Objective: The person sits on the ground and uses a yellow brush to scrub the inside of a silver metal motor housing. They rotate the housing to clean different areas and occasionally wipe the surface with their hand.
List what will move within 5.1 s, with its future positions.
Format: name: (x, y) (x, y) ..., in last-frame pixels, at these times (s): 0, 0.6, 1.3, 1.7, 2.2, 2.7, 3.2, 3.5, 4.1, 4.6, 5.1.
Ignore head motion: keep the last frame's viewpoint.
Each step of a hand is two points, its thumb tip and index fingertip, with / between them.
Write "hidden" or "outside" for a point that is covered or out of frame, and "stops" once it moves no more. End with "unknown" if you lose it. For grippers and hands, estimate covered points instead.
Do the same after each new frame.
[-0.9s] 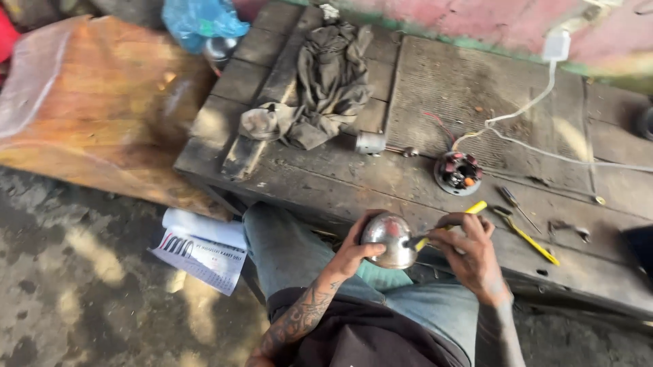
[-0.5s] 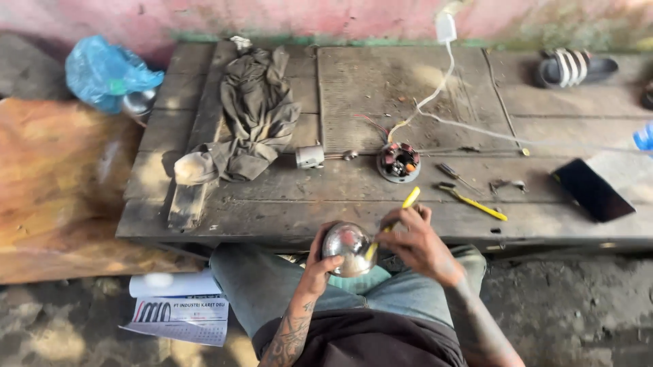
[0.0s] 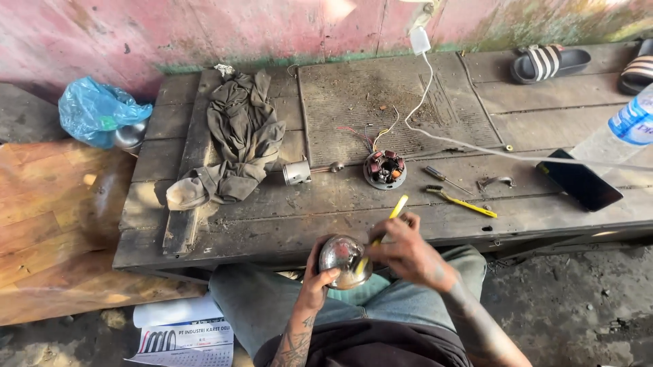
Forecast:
silver domed metal housing: (344, 262) (349, 263) (346, 264) (345, 260) (346, 260) (347, 262) (350, 264) (359, 267) (358, 268) (328, 246) (343, 270)
yellow-handled wire brush: (383, 232) (394, 225) (386, 245) (400, 224) (399, 225) (383, 242) (388, 248) (412, 234) (418, 218) (412, 254) (390, 266)
left hand: (336, 270)/(338, 239) (340, 272)/(342, 240) (339, 274)/(341, 239) (330, 269)/(328, 238) (332, 265)/(333, 237) (334, 267)/(333, 240) (342, 272)/(341, 237) (353, 284)/(353, 236) (346, 283)/(349, 236) (300, 253)/(318, 238) (311, 269)/(334, 239)
right hand: (375, 251)/(365, 250) (381, 254)/(369, 256) (377, 265)/(367, 263) (385, 252)/(372, 251) (379, 251)/(370, 248) (378, 257)/(376, 259) (385, 258)/(379, 261) (400, 247)/(396, 243) (400, 235)/(397, 231) (418, 256)/(415, 231) (396, 276)/(389, 245)

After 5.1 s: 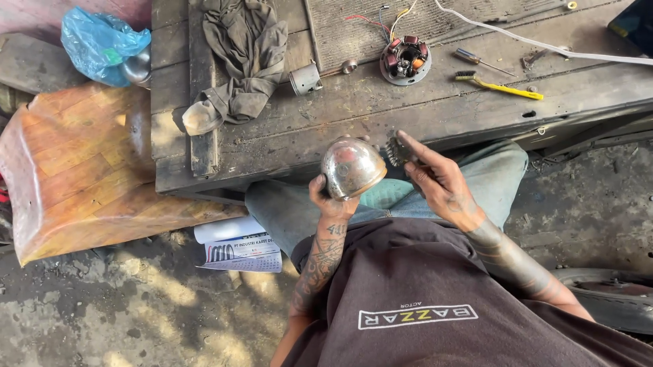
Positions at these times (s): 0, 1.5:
silver domed metal housing: (353, 168) (335, 171)
yellow-handled wire brush: (402, 158) (369, 173)
left hand: (320, 169)/(341, 137) (306, 152)/(346, 143)
right hand: (408, 167)/(400, 136) (374, 178)/(357, 156)

